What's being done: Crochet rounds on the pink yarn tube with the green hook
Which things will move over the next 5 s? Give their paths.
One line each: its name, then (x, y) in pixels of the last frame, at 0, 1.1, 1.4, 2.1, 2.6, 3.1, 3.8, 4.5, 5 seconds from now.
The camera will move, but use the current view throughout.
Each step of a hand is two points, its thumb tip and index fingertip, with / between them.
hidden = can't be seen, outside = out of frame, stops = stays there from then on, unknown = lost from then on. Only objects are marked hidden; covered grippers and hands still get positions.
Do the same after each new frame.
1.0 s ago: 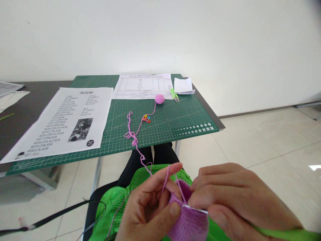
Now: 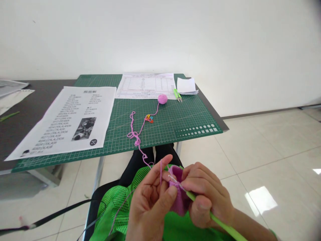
green-handled crochet hook: (212, 216) (231, 213) (223, 214) (225, 214) (257, 213) (227, 215) (235, 217) (256, 216) (231, 212)
pink crocheted yarn tube: (180, 194) (192, 215) (188, 200) (189, 205) (196, 212) (192, 203) (195, 213) (197, 216) (180, 181)
left hand: (177, 182)/(167, 157) (187, 198)/(181, 165) (188, 187)/(175, 158) (186, 192)/(178, 161) (192, 197)/(186, 165) (193, 198)/(179, 159) (189, 201)/(175, 154) (194, 205)/(183, 160) (186, 190)/(174, 156)
right hand: (199, 201)/(180, 193) (199, 186)/(192, 202) (194, 179)/(198, 205) (201, 193)/(190, 199) (223, 193)/(217, 219) (203, 196)/(194, 197) (210, 201)/(196, 206) (217, 221)/(204, 222) (184, 192)/(189, 201)

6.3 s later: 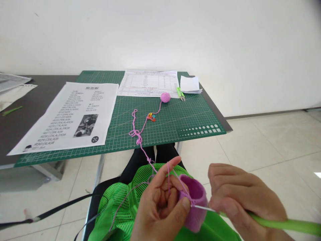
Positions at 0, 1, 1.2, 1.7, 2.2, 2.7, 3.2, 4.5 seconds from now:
green-handled crochet hook: (256, 220) (210, 211) (215, 213) (257, 220) (249, 216) (227, 227) (242, 220) (211, 214)
pink crocheted yarn tube: (195, 204) (180, 177) (185, 187) (197, 215) (196, 205) (195, 207) (199, 212) (176, 178)
left hand: (189, 192)/(178, 158) (182, 178)/(162, 155) (186, 183)/(173, 155) (192, 202)/(183, 162) (194, 200)/(183, 160) (198, 201)/(170, 148) (194, 200)/(177, 150) (182, 180)/(159, 151)
right hand: (219, 199)/(216, 221) (192, 177)/(190, 195) (199, 194)/(189, 193) (218, 191)/(223, 221) (218, 193)/(214, 213) outside/(187, 198) (210, 194)/(202, 208) (185, 183)/(186, 195)

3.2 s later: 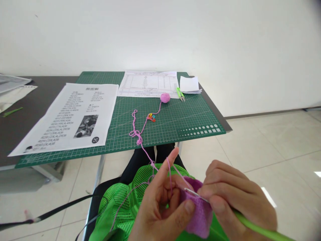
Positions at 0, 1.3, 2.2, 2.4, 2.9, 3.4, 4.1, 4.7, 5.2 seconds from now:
green-handled crochet hook: (241, 218) (211, 212) (243, 217) (253, 218) (232, 217) (214, 211) (263, 209) (245, 223) (215, 223)
pink crocheted yarn tube: (199, 211) (176, 178) (192, 204) (195, 203) (195, 212) (183, 179) (201, 213) (198, 209) (198, 211)
left hand: (194, 199)/(177, 150) (182, 180)/(159, 151) (191, 196)/(178, 158) (193, 199)/(180, 158) (192, 195)/(177, 154) (186, 182)/(165, 153) (196, 204)/(186, 161) (199, 206)/(174, 150) (199, 209)/(172, 150)
right hand: (210, 193)/(202, 207) (185, 183)/(186, 195) unknown

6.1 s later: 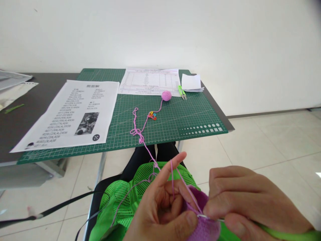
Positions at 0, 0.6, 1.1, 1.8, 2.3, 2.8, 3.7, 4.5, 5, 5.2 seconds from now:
green-handled crochet hook: (268, 231) (213, 213) (229, 222) (251, 219) (231, 210) (211, 207) (257, 204) (231, 217) (242, 216) (245, 213)
pink crocheted yarn tube: (203, 220) (177, 176) (192, 206) (196, 205) (195, 205) (182, 176) (199, 211) (194, 204) (198, 211) (198, 213)
left hand: (200, 211)/(182, 154) (183, 181)/(159, 149) (187, 190)/(171, 151) (195, 195)/(181, 152) (191, 188)/(174, 150) (184, 176)/(165, 150) (197, 199)/(185, 158) (200, 199)/(172, 145) (195, 195)/(177, 147) (197, 198)/(179, 149)
right hand: (226, 226)/(211, 230) (184, 182)/(187, 196) (204, 207)/(198, 209) (216, 197)/(210, 213) (197, 179)/(209, 210) (190, 174)/(192, 194) (217, 187)/(235, 210) (202, 217)/(193, 199) (208, 193)/(199, 202) (210, 193)/(204, 206)

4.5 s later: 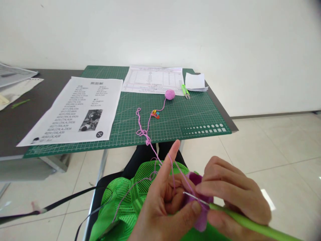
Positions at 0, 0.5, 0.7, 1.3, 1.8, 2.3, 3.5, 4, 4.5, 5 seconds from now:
green-handled crochet hook: (238, 218) (249, 218) (252, 215) (272, 226) (222, 213) (234, 218) (234, 211) (215, 207) (232, 217) (217, 204)
pink crocheted yarn tube: (199, 203) (203, 211) (203, 213) (205, 218) (183, 176) (194, 203) (199, 201) (186, 177) (197, 204) (182, 174)
left hand: (204, 198)/(176, 143) (200, 195)/(182, 146) (201, 197)/(183, 147) (204, 200)/(187, 149) (190, 181)/(167, 147) (190, 185)/(172, 147) (196, 185)/(178, 148) (187, 176)/(169, 149) (196, 190)/(179, 149) (187, 173)/(162, 144)
right hand: (208, 216)/(198, 199) (215, 193)/(204, 202) (217, 193)/(209, 206) (229, 213)/(209, 213) (187, 181)/(193, 197) (212, 203)/(203, 204) (199, 176)/(211, 205) (193, 174)/(197, 195) (203, 184)/(210, 210) (196, 171)/(198, 192)

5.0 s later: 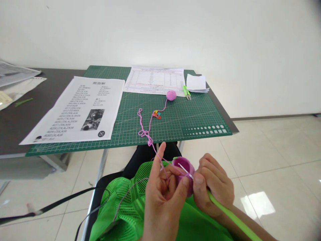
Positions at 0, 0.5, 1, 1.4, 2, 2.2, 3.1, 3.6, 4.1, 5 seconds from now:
green-handled crochet hook: (218, 204) (227, 200) (222, 213) (250, 213) (252, 205) (232, 208) (249, 211) (261, 214) (242, 217) (225, 211)
pink crocheted yarn tube: (184, 174) (185, 178) (189, 181) (200, 203) (201, 200) (198, 197) (202, 205) (204, 211) (203, 203) (204, 205)
left hand: (188, 173)/(163, 144) (188, 173)/(161, 143) (191, 184)/(174, 147) (193, 198)/(181, 151) (199, 196)/(186, 152) (196, 195)/(179, 147) (198, 196)/(182, 145) (201, 199)/(185, 148) (199, 194)/(177, 145) (200, 196)/(181, 147)
right hand: (197, 171)/(200, 192) (189, 166)/(200, 190) (204, 191)/(200, 202) (214, 187)/(228, 215) (226, 178)/(225, 203) (209, 187)/(204, 193) (216, 189)/(206, 199) (226, 203)/(211, 212) (221, 194)/(209, 200) (228, 208)/(213, 215)

